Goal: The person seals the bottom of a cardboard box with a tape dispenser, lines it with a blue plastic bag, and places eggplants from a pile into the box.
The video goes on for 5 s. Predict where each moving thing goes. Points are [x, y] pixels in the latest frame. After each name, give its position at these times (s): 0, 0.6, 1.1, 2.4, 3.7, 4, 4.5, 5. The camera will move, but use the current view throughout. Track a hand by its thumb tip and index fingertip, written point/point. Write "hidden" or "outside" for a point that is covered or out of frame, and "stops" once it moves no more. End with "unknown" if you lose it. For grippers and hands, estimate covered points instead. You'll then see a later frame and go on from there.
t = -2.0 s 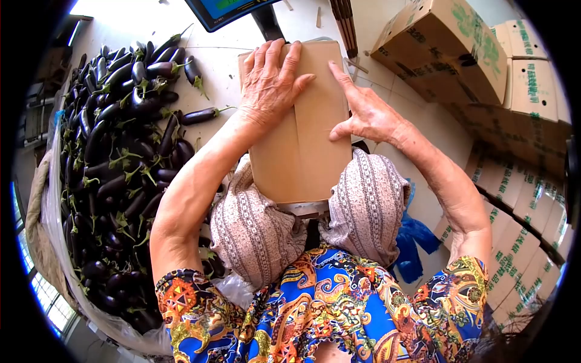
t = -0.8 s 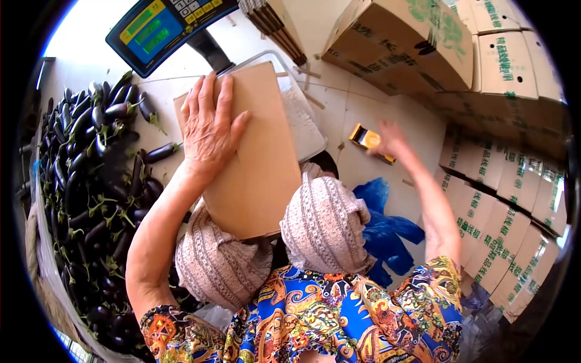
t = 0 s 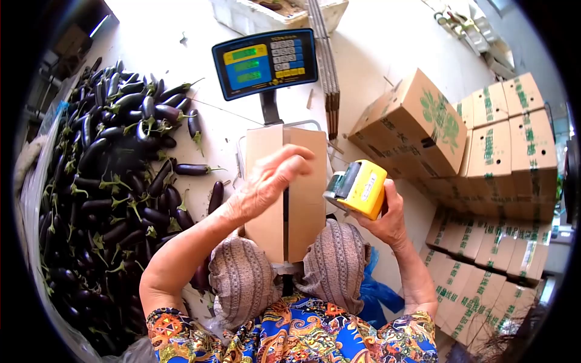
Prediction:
cardboard box with green print: [285, 195] [285, 195] [285, 195] [271, 180] [288, 188] stops
yellow tape dispenser: [360, 190] [315, 193] [288, 196] [284, 197] [277, 195] [280, 195] [292, 197] [354, 199]
left hand: [305, 163]/[310, 156] [277, 174]/[282, 179] [192, 186]/[194, 192] [245, 154]/[242, 143] [284, 150]/[289, 127] [290, 154]/[291, 127] [290, 155]/[290, 128] [285, 155]/[287, 126]
right hand: [352, 212]/[370, 180] [320, 214]/[325, 174] [310, 212]/[301, 177] [306, 207]/[298, 178] [297, 207]/[295, 178] [301, 207]/[298, 177] [319, 212]/[308, 177] [364, 205]/[364, 184]

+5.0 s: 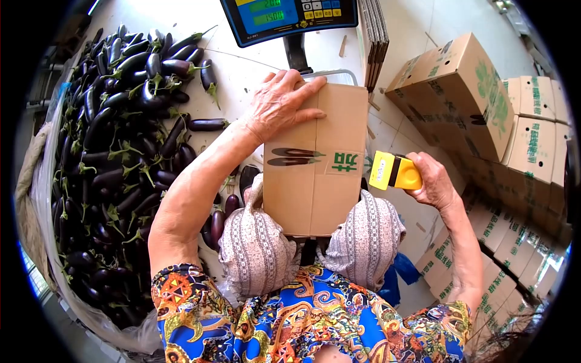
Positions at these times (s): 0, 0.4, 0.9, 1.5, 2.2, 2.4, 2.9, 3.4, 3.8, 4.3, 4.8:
cardboard box with green print: [316, 159] [314, 157] [322, 147] [294, 138] [305, 132] [309, 137] [315, 136] [286, 132] [287, 129] [293, 125] [303, 130]
yellow tape dispenser: [395, 172] [379, 167] [359, 160] [316, 143] [366, 161] [371, 172] [329, 142] [277, 126] [378, 169] [381, 176] [379, 158]
left hand: [317, 113]/[321, 78] [271, 131]/[288, 133] [280, 111]/[290, 115] [263, 97]/[259, 88] [259, 101]/[270, 109] [266, 102]/[279, 112] [265, 85]/[275, 90] [261, 79]/[262, 79] [258, 75]/[256, 79] [258, 73]/[255, 81] [284, 93]/[267, 67]
right hand: [405, 181]/[409, 158] [386, 175]/[388, 156] [386, 182]/[388, 153] [344, 169]/[348, 133] [371, 170]/[378, 153] [376, 182]/[384, 165] [351, 168]/[365, 139] [307, 155]/[317, 114] [386, 189]/[401, 169] [387, 189]/[396, 175] [377, 166]/[385, 151]

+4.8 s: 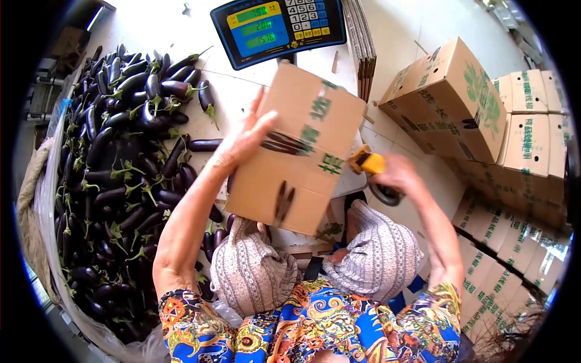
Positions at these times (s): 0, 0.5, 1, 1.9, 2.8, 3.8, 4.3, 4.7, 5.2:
cardboard box with green print: [296, 150] [341, 177] [299, 181] [324, 173] stops
yellow tape dispenser: [374, 171] [408, 148] [351, 150] [385, 172] [330, 184] [310, 190] [291, 175] [294, 174] [297, 176]
left hand: [277, 114]/[261, 88] [341, 173]/[357, 146] [252, 173]/[265, 177] [275, 122]/[281, 104] [265, 167]/[281, 172] [184, 141]/[188, 152] [206, 139]/[209, 149] [257, 150]/[257, 155] [260, 139]/[254, 130]
right hand: [373, 179]/[380, 163] [416, 137]/[407, 135] [357, 139]/[348, 135] [376, 206]/[399, 156] [324, 214]/[339, 170] [317, 213]/[330, 178] [307, 199]/[308, 165] [306, 195]/[307, 165] [307, 194]/[304, 162]

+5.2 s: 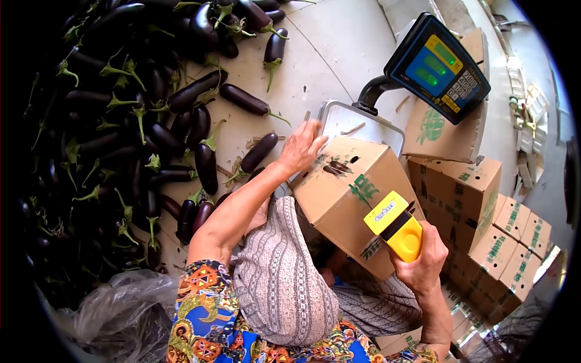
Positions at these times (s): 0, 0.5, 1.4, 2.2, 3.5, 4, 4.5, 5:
cardboard box with green print: [359, 200] [362, 204] [381, 221] [395, 232] [407, 222] [407, 220] [370, 217] [410, 233]
yellow tape dispenser: [396, 226] [391, 228] [411, 263] [375, 244] [380, 245] [376, 270] stops
left hand: [325, 139]/[323, 125] [368, 145]/[367, 131] [392, 160]/[391, 134] [399, 153]/[395, 130] [405, 143]/[395, 119] [403, 140]/[394, 117] [419, 182]/[407, 161] [420, 172]/[402, 153]
right hand: [394, 244]/[416, 223] [396, 246]/[420, 226] [420, 281]/[438, 272] [388, 253]/[404, 248] [389, 256]/[400, 251] [393, 220]/[393, 221] [391, 233]/[395, 229] [405, 240]/[406, 226]

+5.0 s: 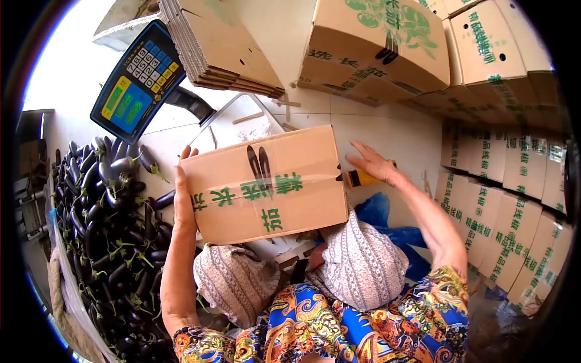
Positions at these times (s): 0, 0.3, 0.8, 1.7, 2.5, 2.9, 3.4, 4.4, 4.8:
cardboard box with green print: [263, 186] [265, 191] [267, 191] [286, 179] [260, 168] [262, 169] [268, 172] [290, 168] [362, 87]
right hand: [341, 163]/[346, 141] [343, 148]/[322, 152] [396, 200]/[378, 193] [376, 194]/[362, 190] [329, 146]/[310, 149] [325, 152]/[312, 157] [331, 150]/[335, 125] [355, 151]/[340, 149] [472, 152]/[453, 130]

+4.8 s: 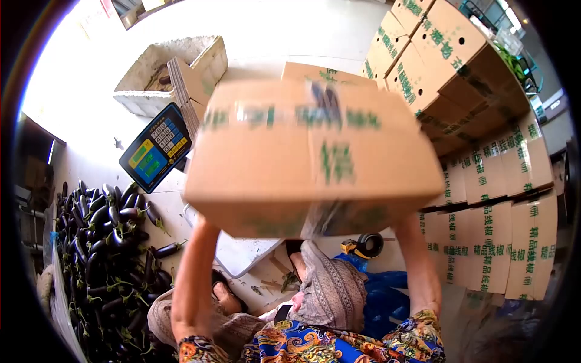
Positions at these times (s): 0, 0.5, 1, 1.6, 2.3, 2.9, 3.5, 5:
cardboard box with green print: [313, 154] [344, 80] [341, 78] [343, 84] stops
folding cardboard carton: [192, 91] [192, 91] [192, 91] [192, 91] [198, 109] [201, 120] [105, 267] [149, 301]
left hand: [203, 145]/[229, 140] [287, 83]/[277, 81] [293, 100]/[284, 93] [209, 147]/[200, 134] [205, 147]/[196, 133] [216, 209]/[214, 193] [77, 224]/[87, 204] [147, 251]/[136, 221]
right hand: [397, 179]/[383, 168] [415, 127]/[397, 120] [374, 128]/[391, 114] [255, 153]/[260, 154] [219, 112]/[231, 111] [247, 112]/[255, 108] outside [227, 220]/[228, 218]

